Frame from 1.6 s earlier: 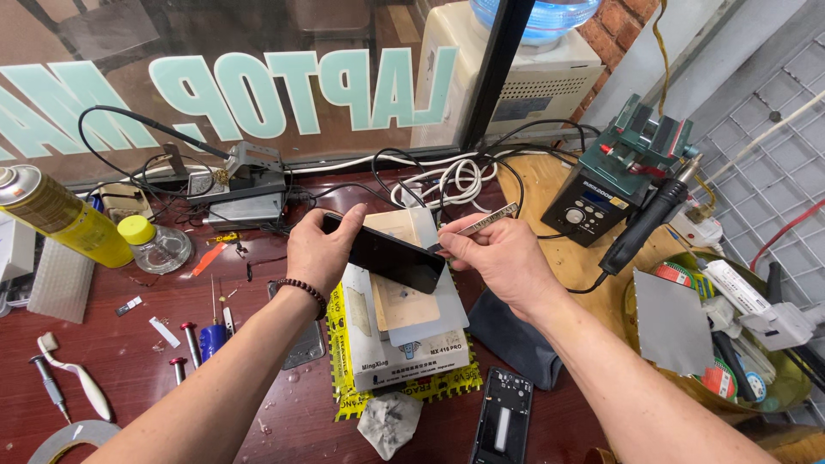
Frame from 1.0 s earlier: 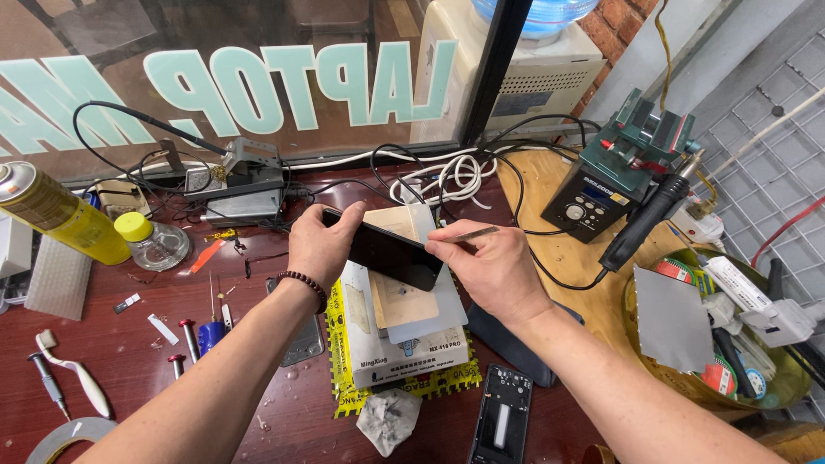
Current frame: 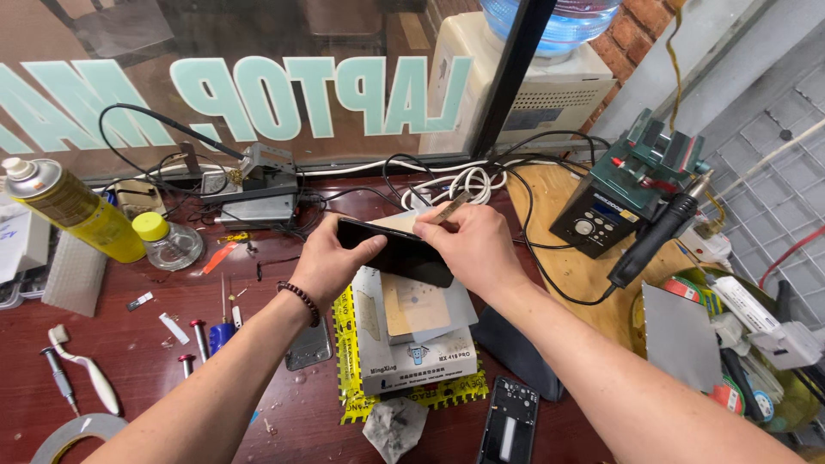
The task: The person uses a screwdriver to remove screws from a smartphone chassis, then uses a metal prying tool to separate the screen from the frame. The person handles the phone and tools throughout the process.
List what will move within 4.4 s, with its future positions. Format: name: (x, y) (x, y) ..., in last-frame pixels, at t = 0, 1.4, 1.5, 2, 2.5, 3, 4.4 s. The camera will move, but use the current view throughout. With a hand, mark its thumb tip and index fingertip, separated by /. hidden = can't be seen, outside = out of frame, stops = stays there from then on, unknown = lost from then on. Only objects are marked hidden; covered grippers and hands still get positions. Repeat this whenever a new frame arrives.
black smartphone: (397, 254) (401, 243) (411, 227) stops
flat metal prying tool: (447, 211) (441, 173) (455, 163) (484, 154) (497, 160) (499, 171) (455, 216)
left hand: (382, 239)/(365, 232) (380, 218)/(379, 203) (384, 200)/(382, 187) (422, 204)/(409, 192) (434, 210)/(420, 195) (434, 207)/(425, 195) (439, 198)/(428, 199)
right hand: (422, 227)/(421, 222) (405, 184)/(401, 184) (419, 174)/(414, 169) (442, 163)/(437, 162) (461, 167)/(454, 164) (459, 179)/(453, 179) (443, 199)/(443, 186)

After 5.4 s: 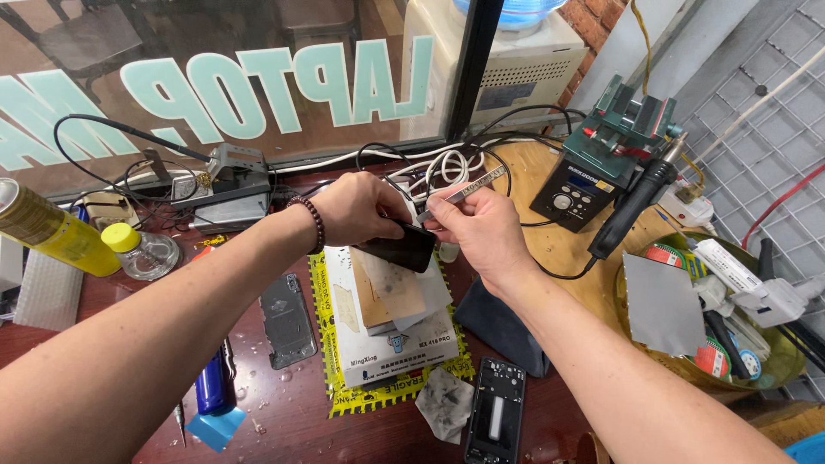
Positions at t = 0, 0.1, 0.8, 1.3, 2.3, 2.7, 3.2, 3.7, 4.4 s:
flat metal prying tool: (468, 191) (473, 189) (475, 210) (480, 215) (437, 238) (430, 235) (432, 235) (429, 199) (430, 194)
left hand: (395, 236)/(402, 221) (393, 234)/(394, 221) (396, 237)/(394, 223) (396, 235)/(390, 223) (415, 248)/(390, 227) (348, 229)/(340, 193) (363, 223)/(356, 212) (374, 220)/(368, 211) (383, 223)/(376, 215)
right hand: (435, 201)/(430, 200) (440, 200)/(433, 199) (440, 219)/(435, 216) (444, 222)/(438, 220) (419, 238)/(420, 229) (414, 238)/(412, 229) (414, 237)/(412, 228) (403, 210)/(400, 204) (407, 206)/(405, 203)

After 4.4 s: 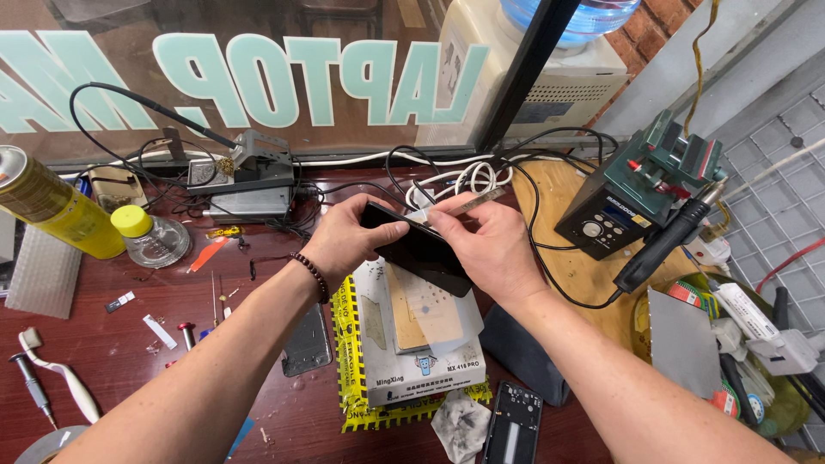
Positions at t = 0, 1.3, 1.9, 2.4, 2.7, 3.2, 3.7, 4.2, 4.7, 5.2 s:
black smartphone: (416, 250) (380, 235) (406, 232) (435, 220) (440, 203) (444, 208) (436, 219) (438, 243) (437, 244) (432, 220)
flat metal prying tool: (462, 206) hidden (431, 179) (490, 149) (517, 127) (498, 154) (441, 164) (454, 154) (467, 143) (480, 131)
left hand: (404, 228)/(395, 219) (396, 231)/(391, 223) (422, 210)/(410, 193) (443, 192)/(387, 139) (453, 211)/(398, 113) (461, 213)/(409, 121) (453, 185)/(408, 121) (444, 181)/(406, 126) (453, 185)/(409, 126) (459, 203)/(422, 121)
right hand: (436, 217)/(434, 213) (379, 216)/(378, 209) (406, 186)/(405, 180) (444, 157)/(438, 153) (461, 139)/(452, 138) (457, 169)/(454, 164) (427, 170)/(430, 164) (426, 170)/(421, 164) (427, 163)/(420, 162) (451, 135)/(456, 131)

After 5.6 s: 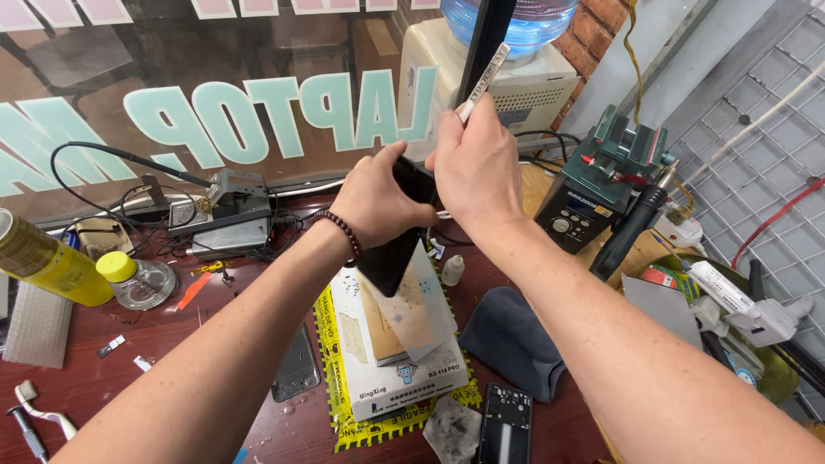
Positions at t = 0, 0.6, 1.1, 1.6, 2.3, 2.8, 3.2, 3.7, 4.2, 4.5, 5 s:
black smartphone: (394, 232) (319, 253) (360, 297) (385, 304) (391, 299) (399, 301) stops
flat metal prying tool: (478, 90) (452, 253) (437, 258) (398, 230) (419, 218) (416, 192) (427, 198) (290, 329) (287, 351) (271, 352) (232, 354)
silver screwdriver with red cap: (163, 425) (163, 425) (163, 425) (163, 425) (163, 425) (163, 425) (163, 425) (163, 425) (163, 425) (163, 425) (172, 345)
left hand: (431, 217)/(392, 143) (304, 197)/(345, 211) (342, 254)/(366, 261) (368, 274)/(355, 273) (365, 265)/(342, 252) (374, 230)/(370, 219) (360, 242)/(348, 224) (201, 361)/(196, 351) (195, 355)/(192, 348) (229, 394)/(223, 401) (227, 332)/(224, 321)
right hand: (446, 110)/(453, 125) (435, 262)/(431, 271) (425, 274)/(435, 283) (405, 249)/(404, 243) (405, 222)/(401, 229) (397, 221)/(386, 221) (410, 206)/(399, 207) (290, 346)/(295, 349) (302, 365)/(307, 353) (281, 365)/(286, 363) (251, 330)/(251, 310)

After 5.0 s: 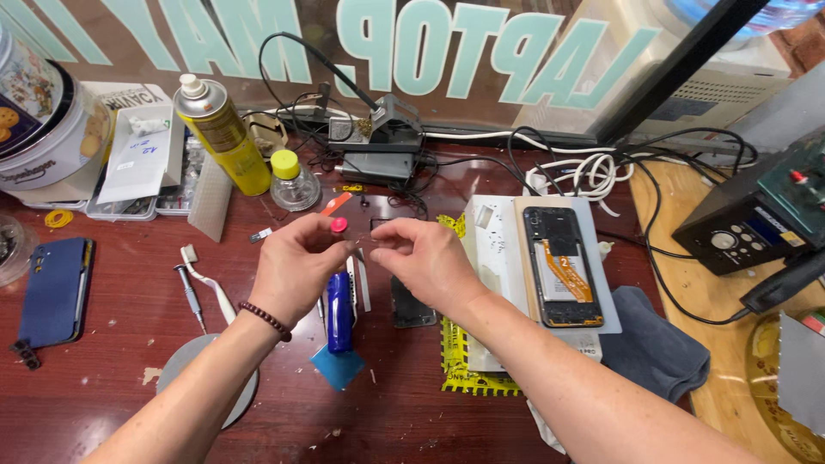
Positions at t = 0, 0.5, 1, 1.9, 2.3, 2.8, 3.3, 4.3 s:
silver screwdriver with red cap: (330, 247) (620, 189) (616, 192) (630, 203) (626, 200) (624, 190) (588, 198) (577, 195)
left hand: (346, 248)/(344, 237) (492, 217)/(479, 194) (473, 256)/(454, 231) (462, 235)/(461, 223) (488, 231)/(464, 210) (503, 230)/(491, 203) (520, 236)/(508, 211) (526, 233)/(515, 208)
right hand: (376, 253)/(376, 235) (570, 184)/(604, 133) (556, 188)/(568, 153) (594, 198)/(607, 173) (591, 199)/(603, 175) (566, 191)/(586, 187) (543, 172)/(550, 159) (546, 175)/(552, 170)

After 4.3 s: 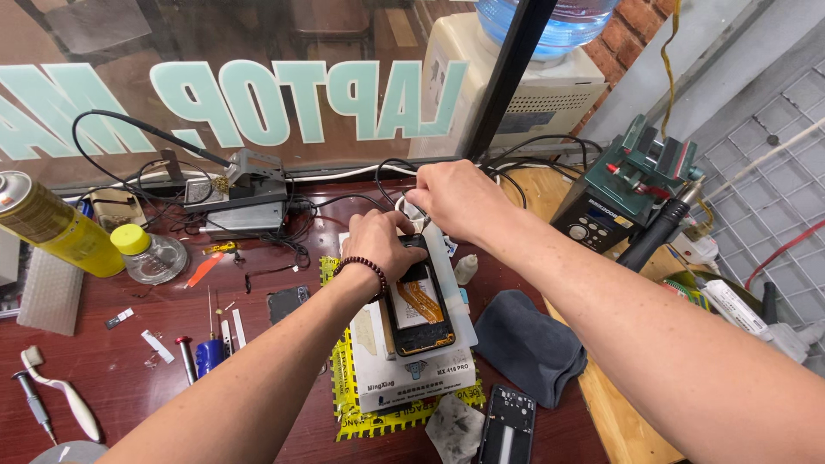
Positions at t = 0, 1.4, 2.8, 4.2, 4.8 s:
silver screwdriver with red cap: (427, 219) (440, 212) (469, 235) (451, 221) (443, 224)
left hand: (422, 258)/(409, 235) (413, 247)/(401, 230) (404, 232)/(421, 216) (368, 262)/(359, 258) (386, 276)/(376, 288)
right hand: (420, 201)/(428, 195) (446, 200)/(436, 190) (463, 230)/(461, 221) (445, 214)/(442, 201) (441, 216)/(438, 204)

